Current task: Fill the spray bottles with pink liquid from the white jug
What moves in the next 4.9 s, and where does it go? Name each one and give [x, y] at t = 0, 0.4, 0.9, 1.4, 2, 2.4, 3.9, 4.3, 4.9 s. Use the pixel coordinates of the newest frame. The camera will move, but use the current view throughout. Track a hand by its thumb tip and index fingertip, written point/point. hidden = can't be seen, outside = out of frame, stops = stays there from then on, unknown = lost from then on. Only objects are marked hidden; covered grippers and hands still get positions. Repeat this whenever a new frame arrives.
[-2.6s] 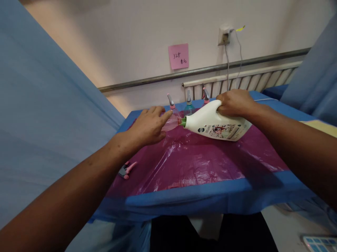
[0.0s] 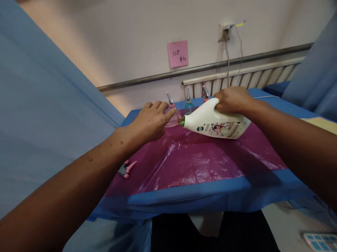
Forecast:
white jug with green spout: [217, 122] [218, 122] [219, 122] [219, 121] [225, 120] [247, 113] stops
clear pink bottle: [172, 120] [174, 120] [177, 119] [178, 119] [175, 116] [175, 130] [177, 138] stops
left hand: [161, 124]/[175, 111] [162, 120]/[177, 110] [172, 113]/[184, 110] [176, 112]/[184, 109] [165, 125]/[174, 105] [179, 138]/[169, 122] [151, 120]/[144, 121] [146, 116]/[143, 118] [128, 159]/[129, 153]
right hand: [214, 107]/[216, 105] [215, 106]/[216, 105] [216, 105]/[217, 104] [218, 105]/[218, 104] [226, 102]/[228, 102] [261, 104]/[259, 104] unknown

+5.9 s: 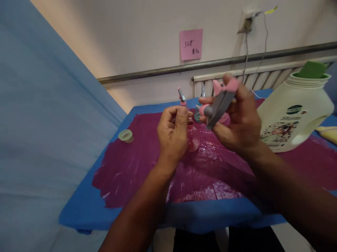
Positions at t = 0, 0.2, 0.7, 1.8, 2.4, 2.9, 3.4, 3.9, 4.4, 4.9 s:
clear pink bottle: [193, 143] [193, 143] [190, 134] [191, 139] [193, 141] [194, 143] [192, 140] [192, 138] stops
pink and grey spray head: [220, 103] [234, 64] [190, 107] [190, 116] [191, 116] [188, 116] stops
left hand: [188, 107]/[187, 114] [192, 124]/[181, 114] [199, 138]/[191, 126] [200, 138]/[194, 128] [195, 134]/[190, 122] [191, 127]/[187, 124] [189, 126]/[188, 122] [188, 125]/[185, 118] [189, 124]/[186, 119] [190, 126]/[185, 116]
right hand: [201, 120]/[220, 80] [207, 94]/[230, 50] [185, 119]/[186, 100] [186, 127]/[190, 125] [184, 127]/[194, 125] [187, 129]/[190, 125] [187, 143]/[188, 129] [187, 141]/[187, 128] stops

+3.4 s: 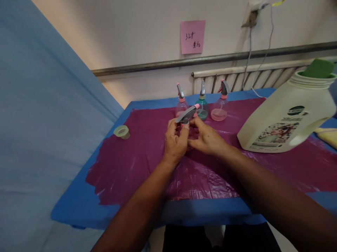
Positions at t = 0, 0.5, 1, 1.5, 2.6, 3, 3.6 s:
clear pink bottle: [190, 138] [189, 136] [189, 136] [189, 135] [192, 136] [194, 133] [197, 133]
pink and grey spray head: [187, 114] [186, 113] [187, 113] [186, 112] [191, 113] [196, 110] [200, 110]
left hand: [186, 124]/[186, 119] [186, 123]/[182, 116] [186, 122]/[184, 116] [187, 124]/[183, 113] [198, 134]/[192, 122] [196, 141]/[193, 121] [193, 140]/[193, 118]
right hand: [184, 141]/[185, 127] [184, 139]/[185, 125] [184, 139]/[185, 126] [185, 139]/[183, 125] [189, 126]/[193, 116] [194, 123]/[195, 111] [195, 120]/[199, 111]

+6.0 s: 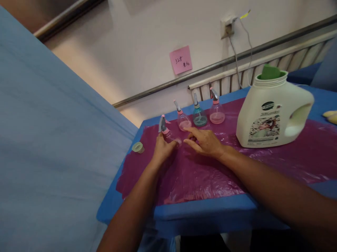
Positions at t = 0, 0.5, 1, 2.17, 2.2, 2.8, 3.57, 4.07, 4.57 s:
clear pink bottle: [172, 139] [160, 130] stops
pink and grey spray head: [163, 125] [154, 115] stops
clear pink bottle: [184, 122] [184, 122] [184, 122] [189, 141] [189, 140] [189, 144] [190, 144] [191, 144] [196, 143]
pink and grey spray head: [177, 107] [177, 107] [177, 107] [187, 121] [186, 121] [186, 128] [188, 129] [193, 127] [200, 119]
left hand: [177, 141]/[171, 133] [165, 128]/[159, 123] [166, 130]/[159, 124] [200, 141]/[192, 133] [200, 141]/[192, 133] [200, 144]/[192, 134] [201, 145]/[194, 134] stops
right hand: [185, 141]/[183, 130] [183, 145]/[181, 142] [183, 144]/[181, 141] [187, 132]/[190, 122] [187, 132]/[190, 123] [187, 134]/[190, 119] [189, 136]/[190, 117] [189, 136]/[190, 117] [191, 125]/[193, 115]

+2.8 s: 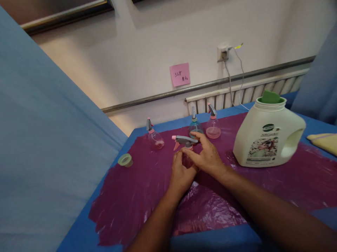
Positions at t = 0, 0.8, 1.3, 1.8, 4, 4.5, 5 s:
white jug with green spout: [268, 134] [268, 134] [268, 134] [268, 134] [268, 134] [263, 134] [252, 133]
clear pink bottle: [187, 160] [188, 160] [189, 160] [194, 159] stops
pink and grey spray head: [184, 141] [187, 144] [192, 142] [202, 134] [129, 197] stops
right hand: [186, 149]/[190, 133] [188, 151]/[190, 130] [188, 151]/[190, 131] [193, 141]/[195, 130] [289, 131]/[303, 113] [278, 126]/[274, 126] [259, 118]/[257, 120]

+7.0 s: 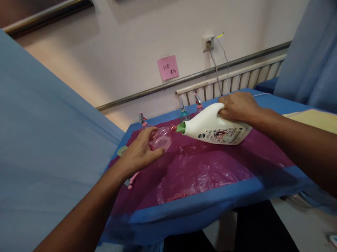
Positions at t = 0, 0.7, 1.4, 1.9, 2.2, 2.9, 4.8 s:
clear pink bottle: [161, 139] [162, 139] [162, 140] [163, 137] [163, 137] [164, 135] [166, 123]
left hand: [163, 149]/[159, 130] [161, 148]/[163, 129] [160, 149]/[162, 128] [160, 147]/[165, 128] [159, 146]/[165, 126] [158, 144]/[166, 129] [165, 121]/[171, 114]
right hand: [218, 110]/[220, 108] [216, 112]/[217, 110] [212, 114]/[215, 112] [211, 113]/[214, 112] stops

